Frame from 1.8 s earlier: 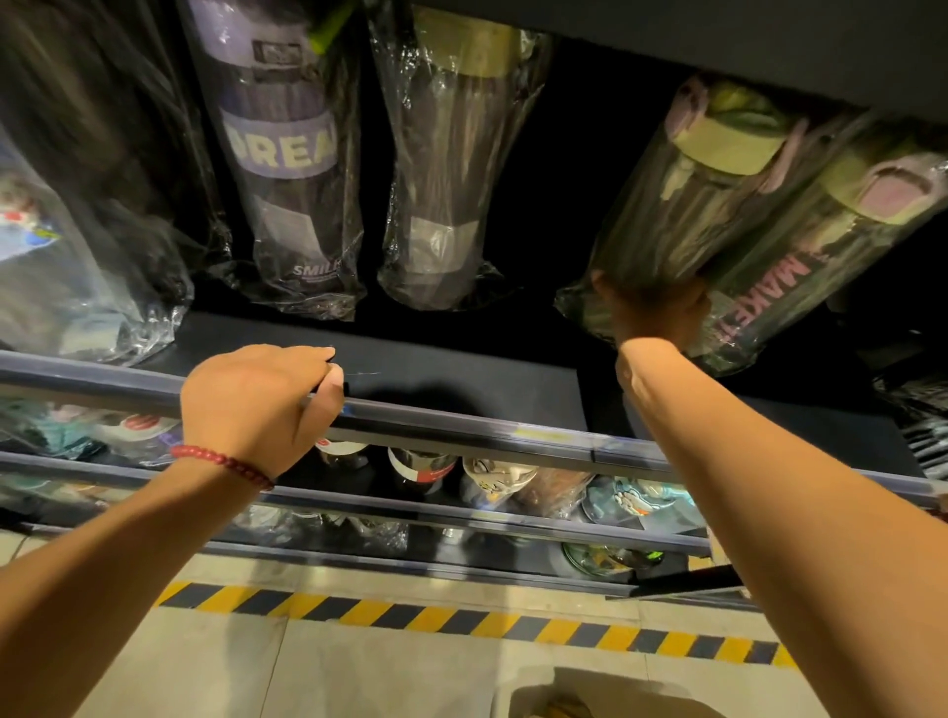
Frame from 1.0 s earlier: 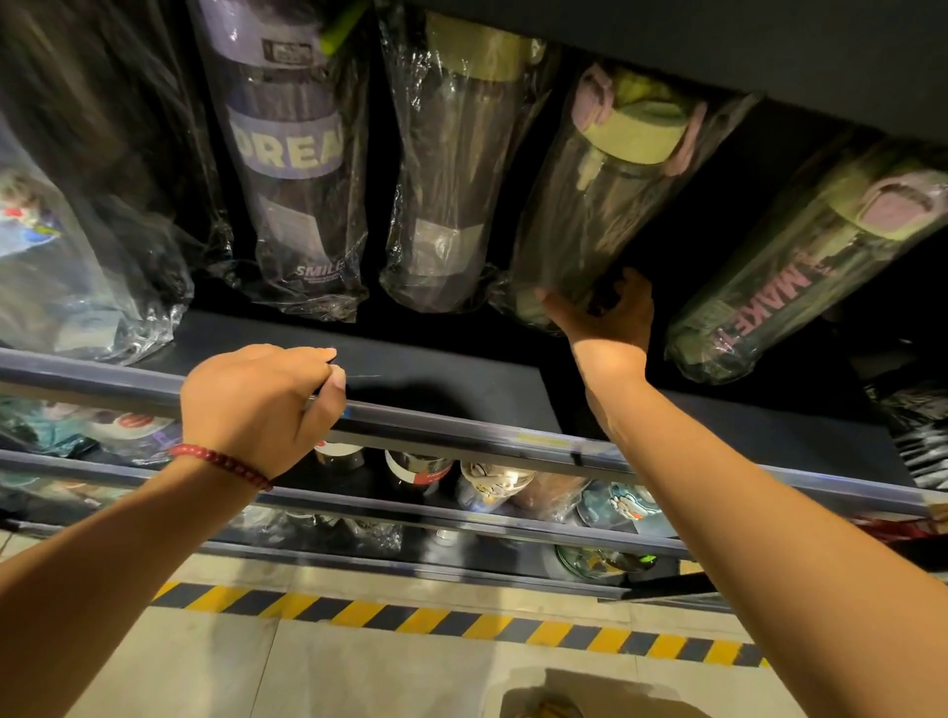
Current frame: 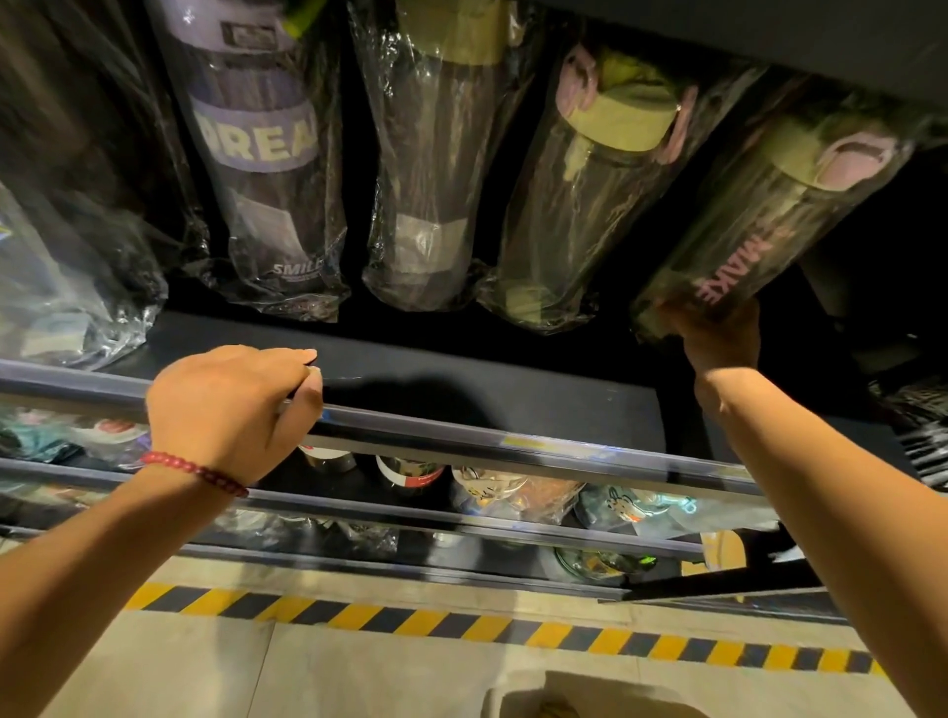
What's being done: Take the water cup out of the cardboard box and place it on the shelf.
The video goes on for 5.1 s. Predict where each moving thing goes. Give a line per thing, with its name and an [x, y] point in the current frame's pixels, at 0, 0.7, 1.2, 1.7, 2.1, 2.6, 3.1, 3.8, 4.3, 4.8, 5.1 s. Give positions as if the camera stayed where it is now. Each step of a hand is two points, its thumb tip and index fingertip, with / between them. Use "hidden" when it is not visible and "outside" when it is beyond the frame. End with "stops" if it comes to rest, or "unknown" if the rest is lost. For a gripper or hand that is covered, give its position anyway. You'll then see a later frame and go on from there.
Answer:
green bottle with pink MAKE lettering: [770, 225] [716, 226] [691, 262] stops
left hand: [316, 363]/[306, 380] [318, 371]/[308, 382] [395, 705]/[395, 558] unknown
right hand: [652, 305]/[702, 284] [629, 316]/[663, 294] outside/[784, 711] unknown

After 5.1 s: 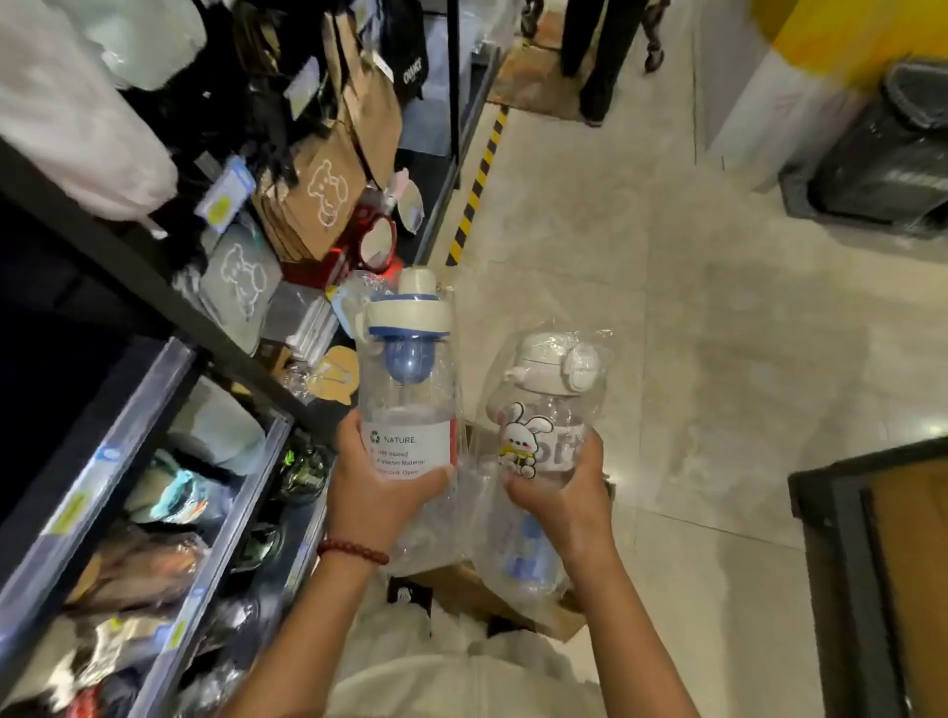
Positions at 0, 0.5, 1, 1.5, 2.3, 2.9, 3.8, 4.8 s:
clear NATURE bottle with blue and cream lid: [410, 422] [205, 662] outside outside outside outside outside outside
clear bunny bottle with cream lid: [538, 452] [433, 526] outside outside outside outside outside outside
left hand: [458, 473]/[384, 405] [335, 689]/[174, 657] outside outside outside outside outside outside
right hand: [506, 477]/[559, 416] [405, 604]/[424, 444] outside outside outside outside outside outside

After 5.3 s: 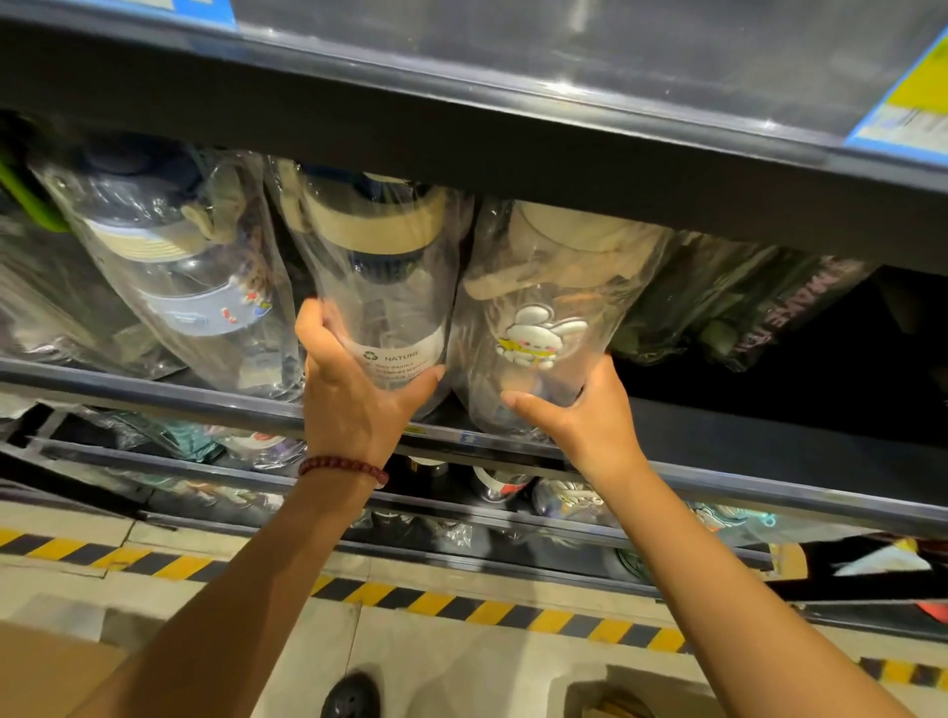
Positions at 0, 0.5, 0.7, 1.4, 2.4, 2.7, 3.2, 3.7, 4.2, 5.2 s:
clear NATURE bottle with blue and cream lid: [382, 296] [378, 324] stops
left hand: [448, 364]/[330, 301] [400, 430]/[347, 333] [466, 609]/[456, 494] outside outside outside outside outside outside outside
right hand: [495, 394]/[539, 339] [546, 438]/[580, 376] [618, 618]/[649, 556] outside outside outside outside outside outside unknown

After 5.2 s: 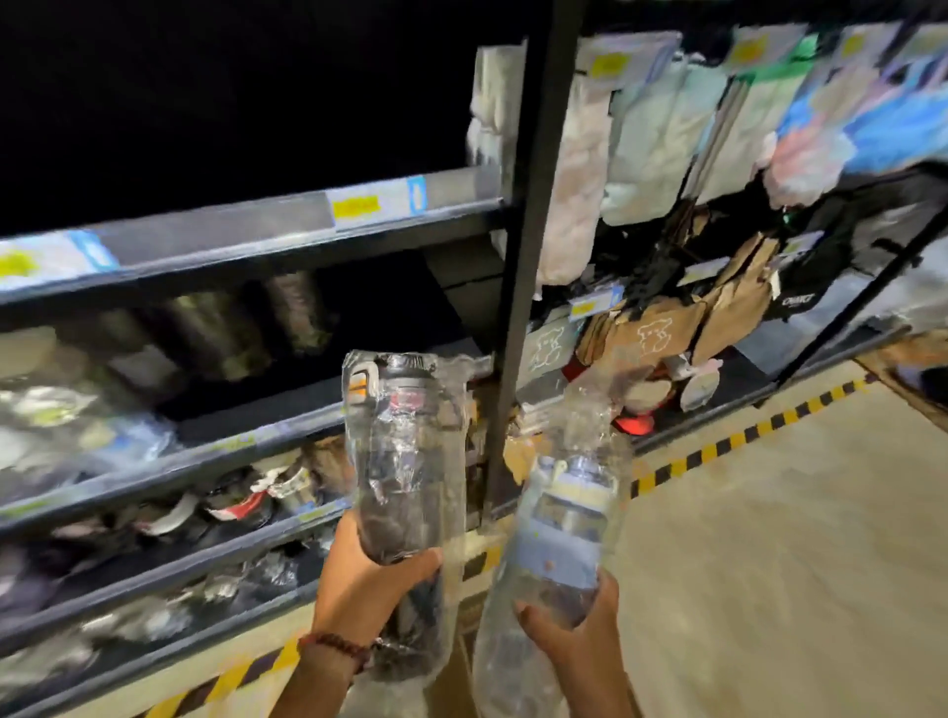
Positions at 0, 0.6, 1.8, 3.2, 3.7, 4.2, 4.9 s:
smoky black bottle with white latch: [403, 503] [195, 499] [214, 365] [213, 353] [198, 357] [198, 357] [194, 366]
clear bottle with light blue band: [554, 570] [325, 507] [347, 311] [299, 334] [281, 340] [271, 340] [270, 344]
left hand: [450, 559]/[408, 508] [228, 531]/[177, 497] [234, 355]/[200, 357] [251, 377]/[190, 364] [233, 384]/[171, 369] [239, 392]/[168, 380] [239, 396]/[167, 374]
right hand: [506, 622]/[569, 548] [308, 565]/[365, 487] [335, 333]/[358, 317] [287, 379]/[325, 333] [278, 386]/[305, 345] [270, 386]/[295, 344] [268, 393]/[297, 343]

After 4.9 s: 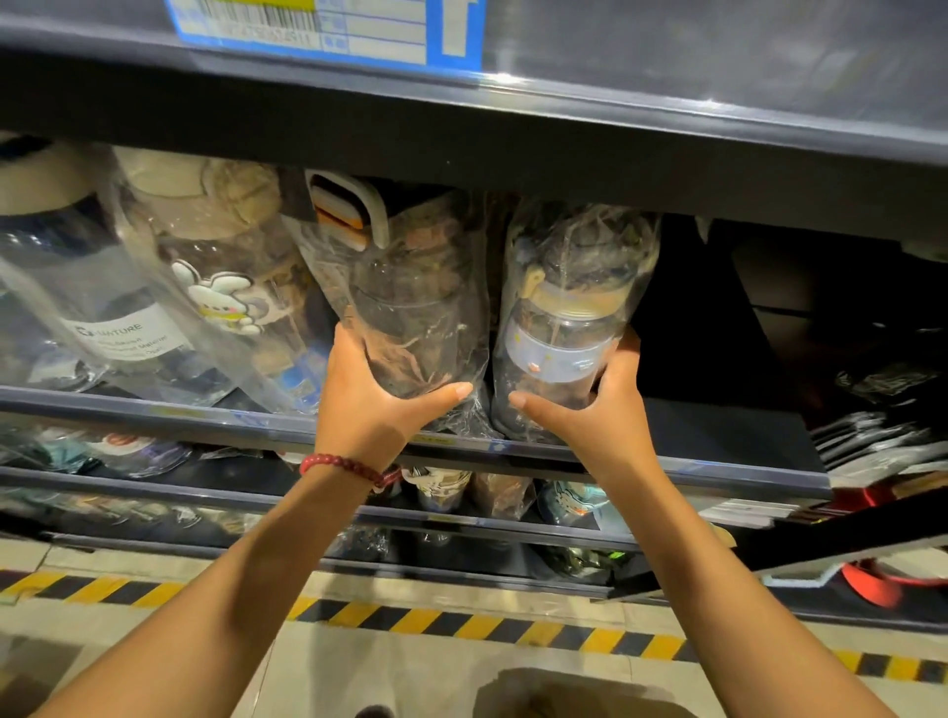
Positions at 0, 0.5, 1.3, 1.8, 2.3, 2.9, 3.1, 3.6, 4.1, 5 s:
smoky black bottle with white latch: [415, 303] [422, 355] stops
left hand: [472, 386]/[391, 311] [447, 550]/[412, 449] outside outside outside outside outside outside outside outside
right hand: [509, 397]/[576, 334] [583, 543]/[597, 468] outside outside outside outside outside outside outside outside

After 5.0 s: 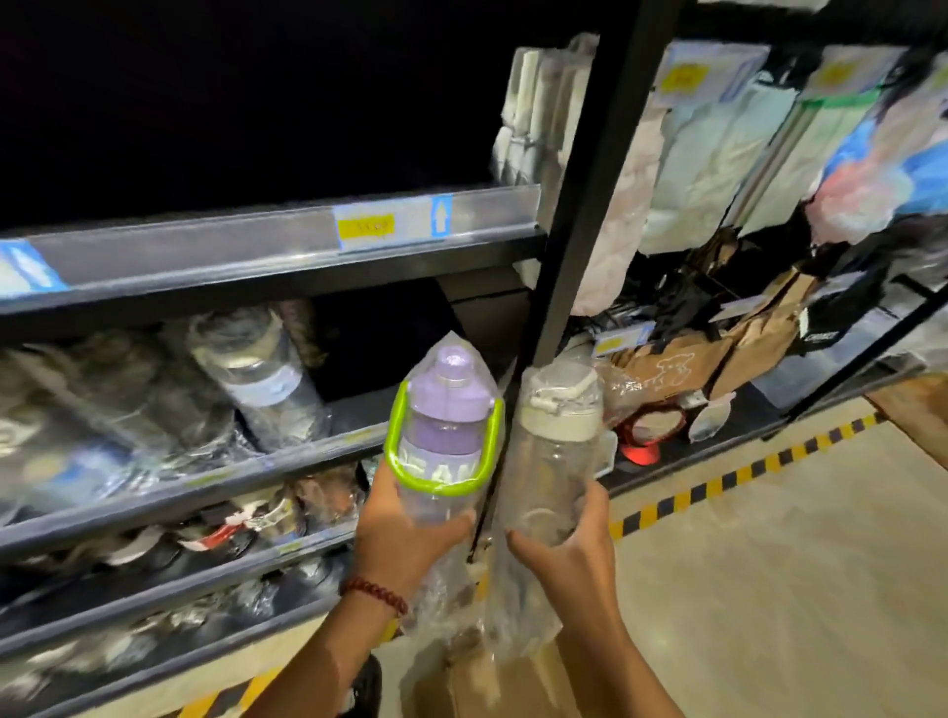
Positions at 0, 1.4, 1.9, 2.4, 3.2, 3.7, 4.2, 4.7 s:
purple bottle with lime green handle: [441, 466] hidden hidden [369, 336] [368, 305] [367, 288] [371, 293] [371, 307]
clear CHEER bottle with white lid: [539, 503] [456, 331] [432, 319] [431, 323] [426, 303] [427, 289] [426, 290] [421, 306]
right hand: [504, 532]/[558, 466] [441, 322]/[476, 302] [415, 303]/[448, 281] [405, 352]/[445, 317] [411, 346]/[438, 311] [408, 322]/[442, 284] [405, 322]/[444, 281] [417, 381]/[445, 340]

